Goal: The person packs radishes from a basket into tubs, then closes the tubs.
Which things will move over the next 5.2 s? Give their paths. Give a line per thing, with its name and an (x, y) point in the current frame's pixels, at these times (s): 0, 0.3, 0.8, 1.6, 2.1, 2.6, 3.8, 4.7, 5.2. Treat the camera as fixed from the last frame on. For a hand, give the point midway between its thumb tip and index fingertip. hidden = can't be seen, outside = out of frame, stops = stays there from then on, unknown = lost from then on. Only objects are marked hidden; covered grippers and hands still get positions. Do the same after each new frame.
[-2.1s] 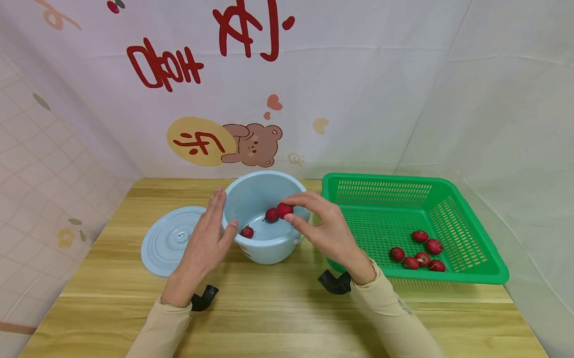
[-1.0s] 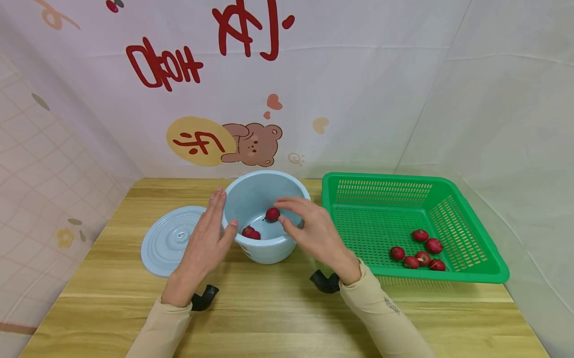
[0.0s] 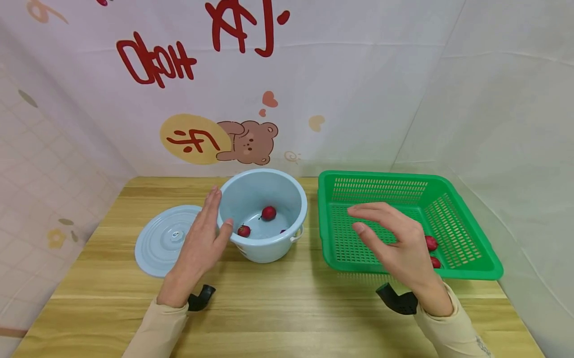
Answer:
red radish: (394, 252) (394, 252) (394, 252) (394, 252) (394, 252) (394, 252) (394, 251) (396, 244) (402, 240)
right hand: (354, 222) (374, 223) (391, 228) (394, 234) (392, 237) (391, 240) (390, 251) (396, 245) (403, 241)

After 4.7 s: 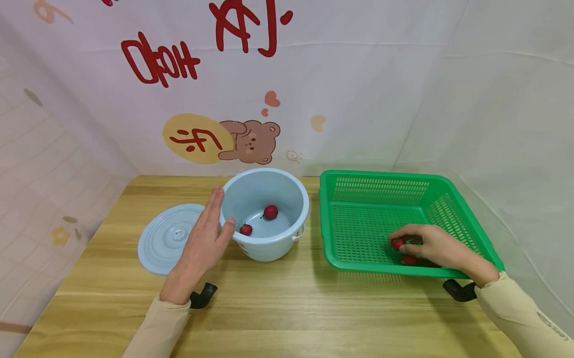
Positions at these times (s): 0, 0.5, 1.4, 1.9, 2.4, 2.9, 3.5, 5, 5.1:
red radish: (397, 243) (403, 239) (403, 230) (390, 223) (372, 215) (342, 207) (305, 203) (263, 228) (263, 228)
right hand: (397, 244) (405, 240) (406, 232) (394, 226) (375, 220) (344, 210) (303, 206) (268, 215) (270, 214)

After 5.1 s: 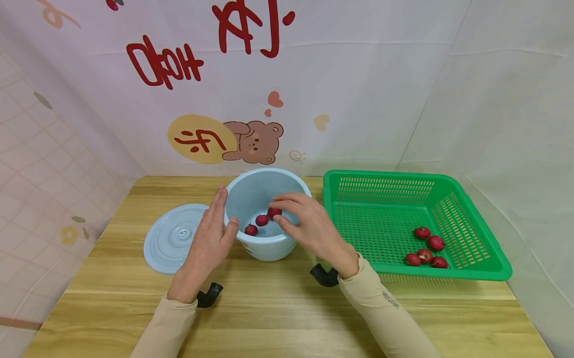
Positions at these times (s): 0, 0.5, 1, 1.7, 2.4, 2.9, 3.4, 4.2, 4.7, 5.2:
right hand: (273, 215) (307, 210) (359, 201) (396, 197) (417, 199) (415, 208) (417, 217) (416, 227) (415, 230) (417, 233)

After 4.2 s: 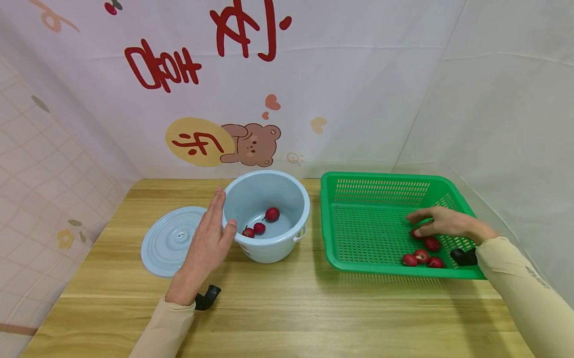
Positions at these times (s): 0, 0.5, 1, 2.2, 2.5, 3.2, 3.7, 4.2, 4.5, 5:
red radish: (417, 235) (415, 234) (416, 234) (413, 220) (417, 215) (416, 206) (400, 203) (382, 199) (368, 199) (343, 196)
right hand: (413, 228) (411, 230) (413, 233) (414, 221) (418, 218) (419, 208) (405, 203) (387, 201) (373, 202) (347, 200)

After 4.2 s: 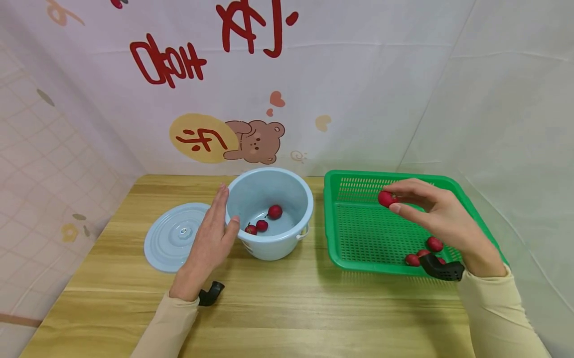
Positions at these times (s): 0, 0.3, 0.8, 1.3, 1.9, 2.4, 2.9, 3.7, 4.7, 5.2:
red radish: (387, 198) (373, 198) (348, 195) (324, 196) (299, 198) (283, 203) (280, 206) (292, 223) stops
right hand: (392, 200) (378, 201) (352, 198) (327, 198) (299, 201) (281, 204) (277, 209) (294, 214) (385, 210) (413, 212)

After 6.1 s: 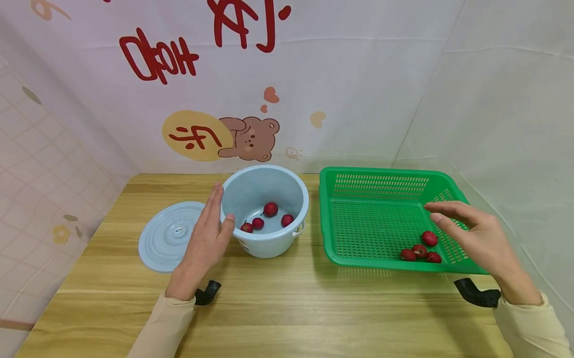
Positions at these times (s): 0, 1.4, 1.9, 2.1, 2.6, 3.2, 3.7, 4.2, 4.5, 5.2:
red radish: (408, 255) (408, 255) (408, 255) (408, 255) (408, 253) (407, 249) (412, 240) (415, 232) (414, 226) (396, 215)
right hand: (434, 214) (403, 245) (403, 249) (403, 252) (405, 256) (406, 252) (412, 242) (416, 234) (417, 228) (400, 218)

